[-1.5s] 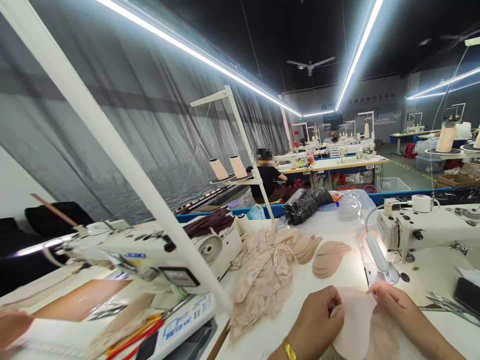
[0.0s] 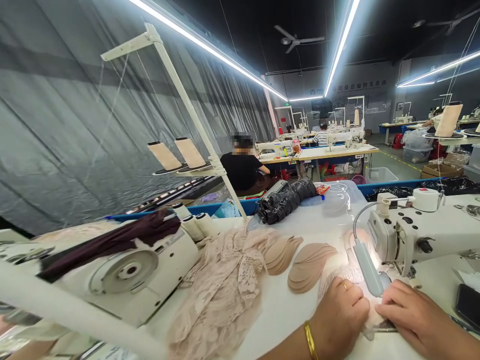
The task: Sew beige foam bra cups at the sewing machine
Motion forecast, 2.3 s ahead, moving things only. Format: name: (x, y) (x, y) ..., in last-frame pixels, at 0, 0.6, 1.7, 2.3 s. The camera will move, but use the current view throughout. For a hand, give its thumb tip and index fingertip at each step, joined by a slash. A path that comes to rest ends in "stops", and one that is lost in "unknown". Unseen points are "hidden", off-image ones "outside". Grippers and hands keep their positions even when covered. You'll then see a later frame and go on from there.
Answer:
left hand: (363, 311)/(359, 318) (371, 313)/(366, 319) (376, 305)/(369, 297) (375, 296)/(376, 291)
right hand: (391, 313)/(383, 323) (393, 318)/(382, 328) (394, 304)/(380, 309) (397, 304)/(385, 311)

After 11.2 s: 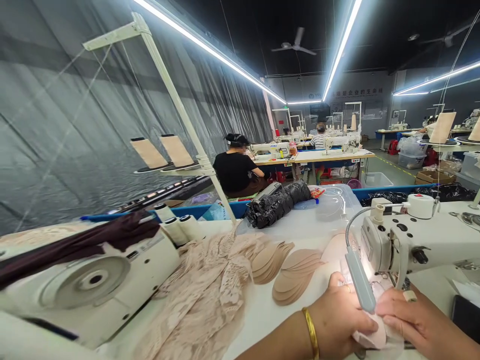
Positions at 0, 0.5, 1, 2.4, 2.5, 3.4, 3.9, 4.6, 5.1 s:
beige lace-covered bra cup: (367, 312) (371, 310) (371, 310) (371, 311) (372, 309) (372, 307) (369, 308) (360, 290) (342, 257)
right hand: (386, 314)/(375, 315) (386, 307)/(372, 299) (389, 307)/(381, 307) (393, 300)/(382, 288) (394, 300)/(384, 290) (394, 302)/(384, 294) (386, 336)/(387, 347) (387, 310)/(376, 310) (387, 304)/(375, 293)

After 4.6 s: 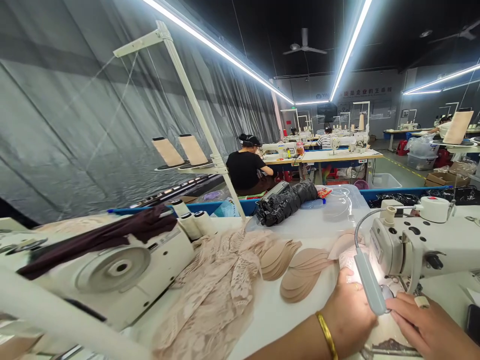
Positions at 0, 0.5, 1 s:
beige lace-covered bra cup: (367, 292) (349, 258) (341, 279)
left hand: (375, 314)/(370, 320) (330, 261)/(341, 254) (378, 315)/(372, 324)
right hand: (396, 314)/(384, 313) (396, 308)/(382, 296) (395, 307)/(381, 295)

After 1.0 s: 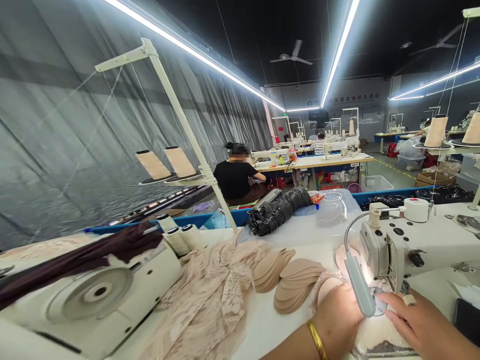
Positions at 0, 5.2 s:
right hand: (390, 310)/(376, 298) (428, 335)/(424, 334)

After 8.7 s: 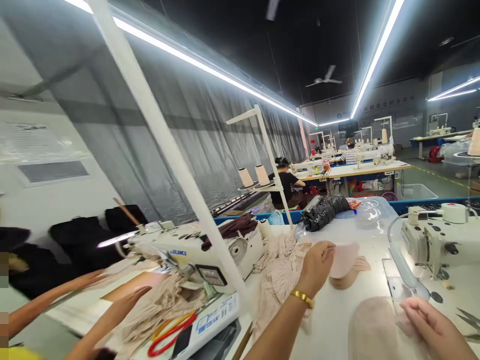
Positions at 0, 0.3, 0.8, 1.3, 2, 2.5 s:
sheer beige mesh cup panel: (377, 328) (388, 350) outside (379, 289) (383, 305) (373, 305)
beige teardrop foam pad: (343, 259) (380, 312) (398, 350) (381, 289) (393, 306) (400, 301)
left hand: (332, 253)/(338, 252) (366, 294)/(374, 296) outside/(431, 344) (367, 296)/(364, 302) (397, 316)/(385, 309) (403, 320)/(398, 319)
right hand: (406, 304)/(400, 316) (412, 298)/(398, 307) outside (419, 303)/(395, 295) (417, 312)/(406, 318) (432, 322)/(421, 332)

